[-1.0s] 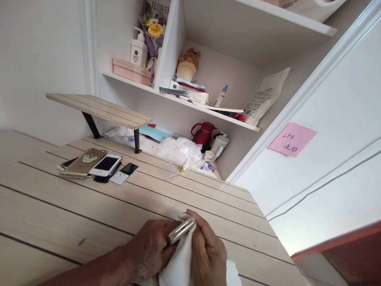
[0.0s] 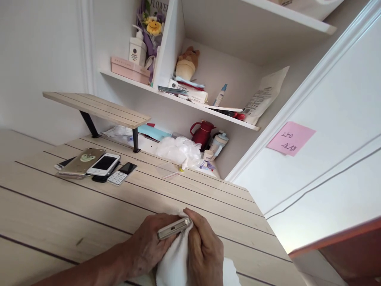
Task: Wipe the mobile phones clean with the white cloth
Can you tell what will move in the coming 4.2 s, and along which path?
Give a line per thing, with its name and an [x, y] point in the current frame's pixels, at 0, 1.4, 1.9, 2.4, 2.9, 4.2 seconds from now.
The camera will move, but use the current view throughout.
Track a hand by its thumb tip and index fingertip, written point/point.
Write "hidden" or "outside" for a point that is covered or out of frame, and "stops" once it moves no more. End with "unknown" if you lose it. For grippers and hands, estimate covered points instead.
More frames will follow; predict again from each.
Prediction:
gold keypad phone: [174, 228] [169, 229] [167, 230] [167, 231] [165, 232] [166, 228]
left hand: [180, 230]/[187, 234] [181, 234]/[183, 237] [180, 231]/[185, 235] [185, 236]/[182, 242] [182, 237]/[181, 242] [181, 230]/[183, 235]
right hand: [194, 227]/[185, 214] [190, 235]/[183, 218] [190, 233]/[182, 215] [188, 240]/[180, 221] [181, 244]/[177, 222] [189, 232]/[183, 211]

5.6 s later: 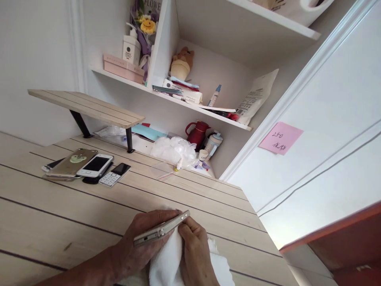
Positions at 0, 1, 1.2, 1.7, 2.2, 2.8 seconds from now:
gold keypad phone: [162, 229] [164, 221] [161, 221] [162, 221] [163, 218] [154, 204]
white cloth: [170, 257] [177, 253] [169, 259] [175, 252] [176, 251] [162, 254]
left hand: [174, 231]/[184, 216] [173, 228]/[182, 212] [173, 227]/[183, 210] [171, 228]/[178, 217] [173, 227]/[174, 231] [163, 198]/[158, 196]
right hand: [178, 221]/[173, 210] [182, 220]/[180, 208] [179, 222]/[176, 211] [182, 219]/[180, 206] [188, 217]/[185, 207] [171, 226]/[172, 215]

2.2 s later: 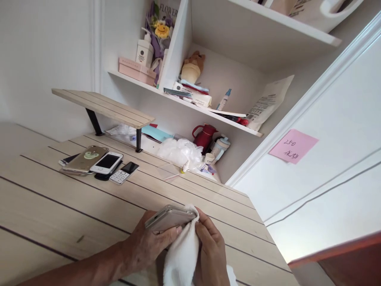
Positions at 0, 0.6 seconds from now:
gold keypad phone: [170, 218] [162, 204]
white cloth: [183, 253] [169, 255]
left hand: [180, 229]/[182, 233] [172, 199]/[166, 196]
right hand: [195, 220]/[192, 209] [178, 228]/[178, 216]

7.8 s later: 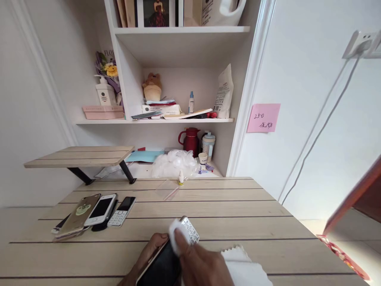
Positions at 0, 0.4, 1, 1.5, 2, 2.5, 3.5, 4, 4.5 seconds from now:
gold keypad phone: [168, 254] [168, 257] [166, 257] [164, 259] [159, 257] [160, 256] [167, 265] [171, 271] [174, 267]
white cloth: [238, 268] [238, 269] [231, 274] [235, 271] [238, 273] [233, 274] [232, 272] [243, 271] [243, 273]
left hand: [171, 234]/[170, 253] [172, 237]/[169, 260] [167, 230]/[171, 250] [166, 232]/[175, 255] [161, 228]/[172, 256] [161, 228]/[170, 250] unknown
right hand: [187, 254]/[178, 228] [187, 257]/[179, 226] [176, 276]/[162, 251] [187, 263]/[177, 234] [191, 256]/[181, 227] [186, 264]/[174, 237] [188, 258]/[180, 230] [194, 249]/[187, 221] [197, 237]/[191, 222]

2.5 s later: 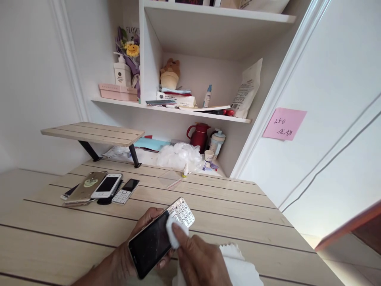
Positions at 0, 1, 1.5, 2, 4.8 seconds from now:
gold keypad phone: [161, 237] [168, 246] [173, 252] [175, 249] [167, 228]
white cloth: [233, 267] [232, 265] [243, 266] [242, 268] [217, 267]
right hand: [186, 249]/[178, 222] [188, 243]/[184, 217] [195, 236]/[192, 210] [199, 226]/[194, 212] [173, 265]/[161, 243]

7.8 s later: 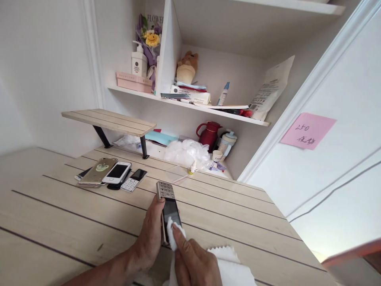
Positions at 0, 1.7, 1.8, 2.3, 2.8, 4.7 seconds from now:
gold keypad phone: [169, 213] [175, 215] [177, 226] [178, 234] [177, 227] hidden
white cloth: [227, 267] [231, 267] [237, 269] [199, 262] [240, 263] [216, 250]
left hand: [165, 209]/[165, 204] [177, 198]/[183, 215] [179, 201]/[183, 217] [182, 205]/[191, 233] [182, 206]/[187, 224] unknown
right hand: [180, 252]/[174, 226] [180, 254]/[167, 240] [191, 247]/[180, 224] [201, 236]/[195, 211] [195, 238]/[186, 215] [211, 217]/[199, 208]

